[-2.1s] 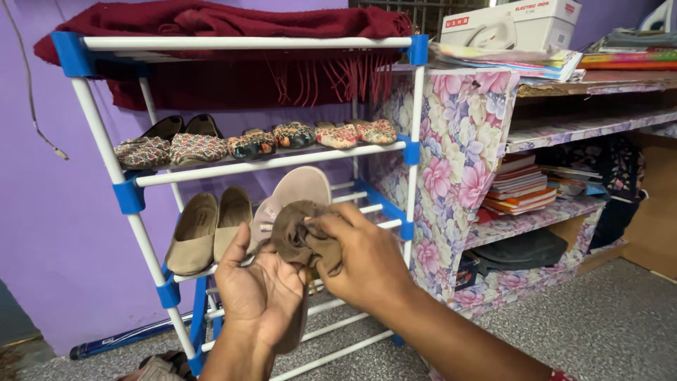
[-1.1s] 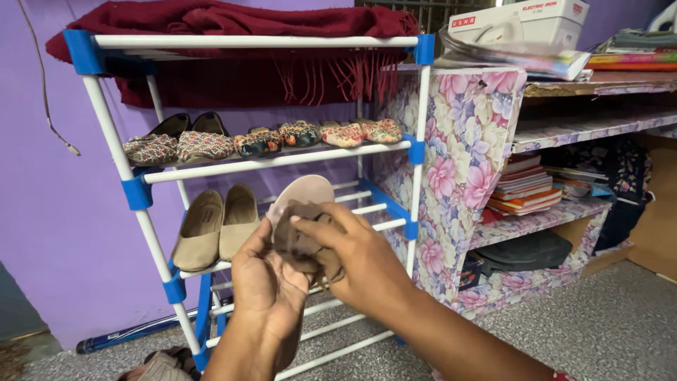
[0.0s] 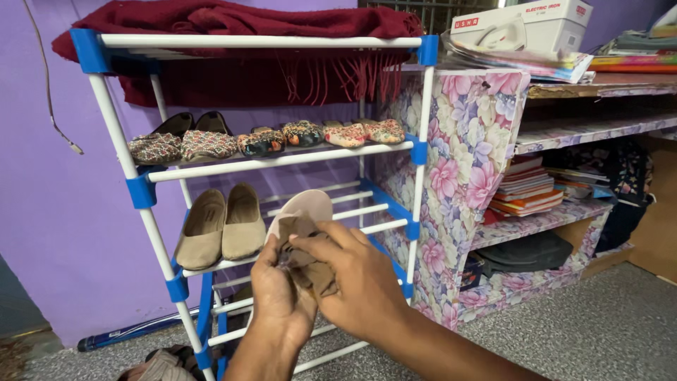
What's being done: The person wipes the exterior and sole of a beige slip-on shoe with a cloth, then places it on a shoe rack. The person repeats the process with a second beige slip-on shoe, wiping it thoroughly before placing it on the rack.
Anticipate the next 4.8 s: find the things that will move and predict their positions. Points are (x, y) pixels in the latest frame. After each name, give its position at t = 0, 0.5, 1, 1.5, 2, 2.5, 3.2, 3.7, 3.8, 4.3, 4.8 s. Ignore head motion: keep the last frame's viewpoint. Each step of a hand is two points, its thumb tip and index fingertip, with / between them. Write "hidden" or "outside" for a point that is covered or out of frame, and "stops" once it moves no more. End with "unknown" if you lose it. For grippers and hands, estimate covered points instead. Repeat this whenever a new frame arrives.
pink-beige slip-on sandal with bow: (293, 249) (288, 245) (295, 251) (298, 243) (301, 251) (286, 255) (282, 252) (290, 254) (287, 253) (271, 251) (293, 246)
brown cloth: (307, 256) (326, 220) (311, 249) (299, 273) (308, 241) (314, 242) (343, 220) (326, 235) (323, 241) (308, 260) (323, 242)
left hand: (271, 235)/(305, 222) (266, 228)/(325, 220) (264, 234)/(312, 226) (251, 236)/(296, 233) (261, 228)/(327, 215) (217, 224)/(291, 211) (194, 220)/(269, 198) (220, 218)/(296, 204) (215, 217)/(290, 203) (200, 219)/(267, 201) (245, 219)/(311, 226)
right hand: (303, 281)/(297, 239) (341, 251)/(325, 203) (308, 280)/(298, 236) (303, 297)/(282, 269) (316, 274)/(292, 226) (323, 265)/(310, 227) (351, 242)/(338, 202) (333, 259)/(313, 214) (331, 267)/(310, 224) (328, 281)/(299, 248) (334, 267)/(314, 213)

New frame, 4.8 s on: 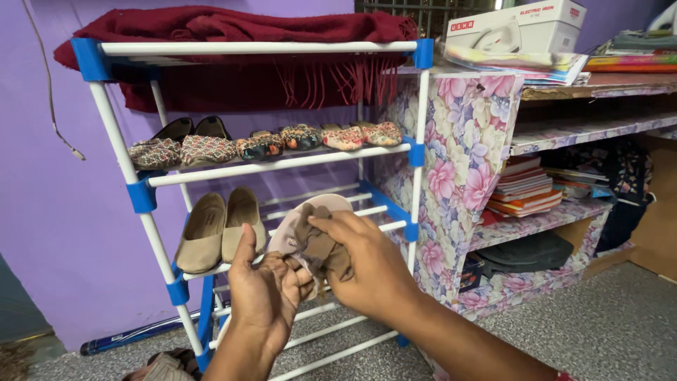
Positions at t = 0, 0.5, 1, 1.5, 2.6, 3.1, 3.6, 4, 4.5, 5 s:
pink-beige slip-on sandal with bow: (292, 250) (293, 254) (258, 278) (256, 261) (268, 259) (269, 264) (273, 262) (272, 255) (265, 254) (265, 260)
brown cloth: (322, 246) (328, 254) (316, 234) (315, 248) (341, 231) (297, 274) (338, 230) (363, 209) (377, 195) (341, 223)
left hand: (246, 224)/(310, 230) (251, 226)/(286, 230) (316, 273)/(318, 272) (319, 276)/(315, 282) (332, 280)/(321, 292) (336, 292)/(344, 262) (339, 286)/(340, 283) (342, 273)/(333, 274) (328, 272)/(332, 262) (340, 276)/(326, 284)
right hand: (333, 270)/(312, 217) (348, 281)/(321, 238) (334, 255)/(302, 217) (340, 265)/(308, 240) (368, 253)/(338, 228) (322, 300)/(281, 280) (354, 255)/(332, 221) (383, 230)/(357, 197) (397, 222)/(370, 184) (356, 253)/(329, 216)

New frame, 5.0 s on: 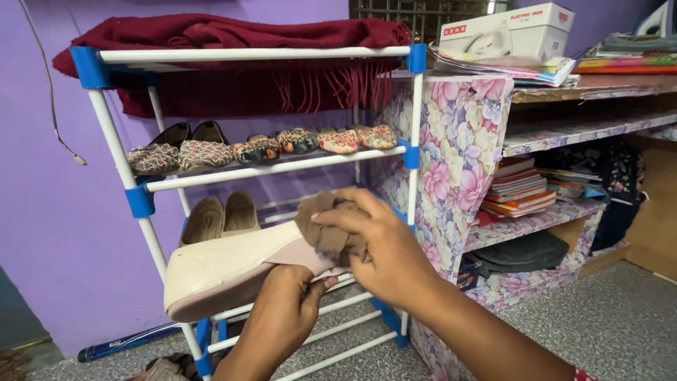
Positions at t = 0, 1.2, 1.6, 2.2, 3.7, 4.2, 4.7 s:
pink-beige slip-on sandal with bow: (258, 265) (263, 267) (280, 252) (265, 250) (275, 254) (289, 264) (279, 262)
brown cloth: (331, 226) (366, 225) (356, 229) (311, 287) (288, 294) (303, 260) (308, 255)
left hand: (331, 278)/(318, 287) (293, 236)/(310, 238) (265, 224)/(288, 212) (222, 225)/(245, 198) (231, 239)/(273, 224) (247, 237)/(294, 230) (180, 233)/(265, 204)
right hand: (346, 256)/(319, 220) (373, 226)/(366, 192) (351, 240)/(353, 184) (303, 303)/(299, 260) (315, 327)/(281, 285) (331, 293)/(288, 245) (325, 282)/(309, 230)

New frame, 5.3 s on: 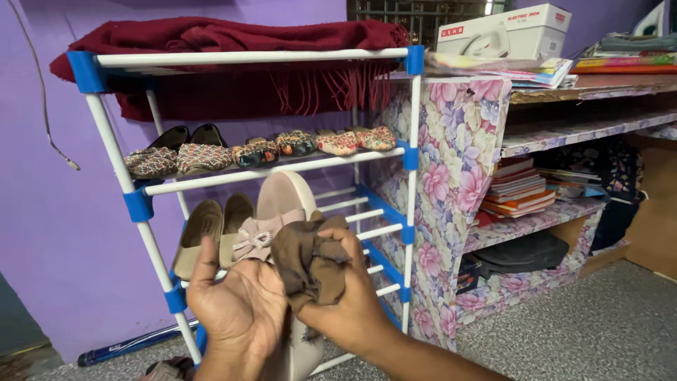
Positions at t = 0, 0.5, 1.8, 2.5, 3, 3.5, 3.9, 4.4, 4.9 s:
pink-beige slip-on sandal with bow: (284, 265) (313, 260) (234, 252) (240, 253) (253, 247) (218, 256) (219, 234) (276, 249) (293, 259)
brown cloth: (309, 261) (357, 233) (283, 263) (306, 235) (293, 264) (273, 284) (272, 295) (299, 264) (314, 247)
left hand: (209, 234)/(267, 204) (300, 249)/(308, 236) (219, 248)/(252, 239) (224, 242)/(258, 242) (241, 234)/(275, 239) (198, 259)/(233, 237) (208, 242)/(230, 241) (263, 233)/(272, 242) (267, 240)/(281, 238)
right hand: (294, 303)/(318, 238) (338, 247)/(357, 223) (291, 288)/(278, 246) (322, 264)/(298, 213) (279, 284)/(281, 251) (264, 319)/(265, 260) (295, 327)/(266, 280) (315, 297)/(289, 232) (321, 264)/(306, 214)

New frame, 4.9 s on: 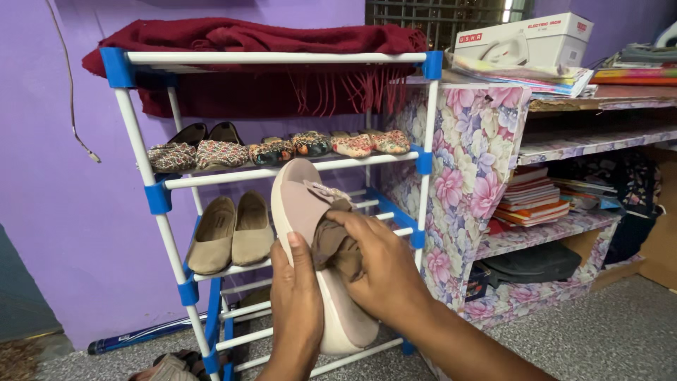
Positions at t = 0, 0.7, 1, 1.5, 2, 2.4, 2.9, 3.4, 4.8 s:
pink-beige slip-on sandal with bow: (315, 254) (288, 243) (286, 244) (322, 260) (321, 258) (326, 258) (322, 261) (333, 265) (310, 247)
brown cloth: (337, 243) (306, 278) (304, 288) (334, 252) (338, 238) (352, 242) (339, 242) (356, 242) (339, 249)
left hand: (293, 234)/(304, 234) (251, 229)/(278, 225) (248, 229)/(277, 227) (295, 231)/(316, 225) (286, 224)/(310, 229) (304, 225)/(317, 223) (300, 228)/(309, 228) (316, 232)/(321, 232) (282, 214)/(304, 222)
right hand: (343, 261)/(331, 212) (322, 305)/(294, 259) (322, 312)/(294, 267) (348, 273)/(326, 226) (352, 263)/(342, 221) (361, 247)/(352, 211) (339, 264)/(321, 214) (360, 259)/(342, 223) (350, 272)/(322, 233)

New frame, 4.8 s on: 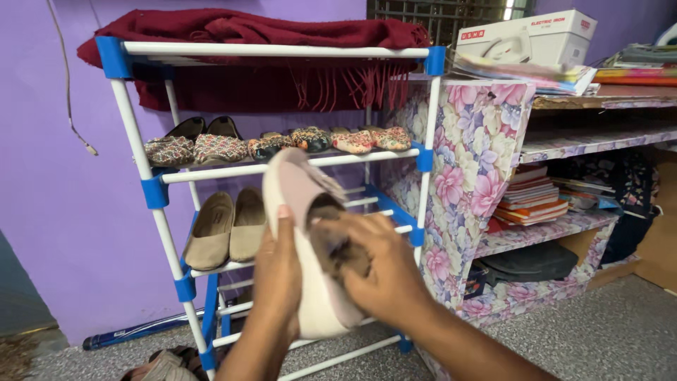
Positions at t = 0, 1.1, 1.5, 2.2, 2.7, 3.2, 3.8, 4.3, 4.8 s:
pink-beige slip-on sandal with bow: (311, 243) (266, 227) (322, 240) (314, 238) (252, 233) (266, 230) (329, 257) (344, 269) (289, 242)
brown cloth: (341, 246) (326, 269) (355, 238) (347, 240) (320, 274) (305, 293) (336, 246) (350, 228) (304, 278)
left hand: (283, 211)/(305, 219) (241, 204)/(270, 195) (306, 216)/(315, 210) (295, 212)/(305, 205) (238, 211)/(256, 218) (272, 217)/(276, 228) (303, 240)/(306, 235) (328, 251)/(312, 245) (267, 232)/(282, 229)
right hand: (351, 269)/(323, 229) (355, 288)/(315, 248) (364, 258)/(332, 222) (357, 260)/(331, 228) (343, 285)/(307, 249) (323, 313)/(292, 274) (349, 270)/(325, 222) (362, 248)/(343, 204) (319, 303)/(300, 261)

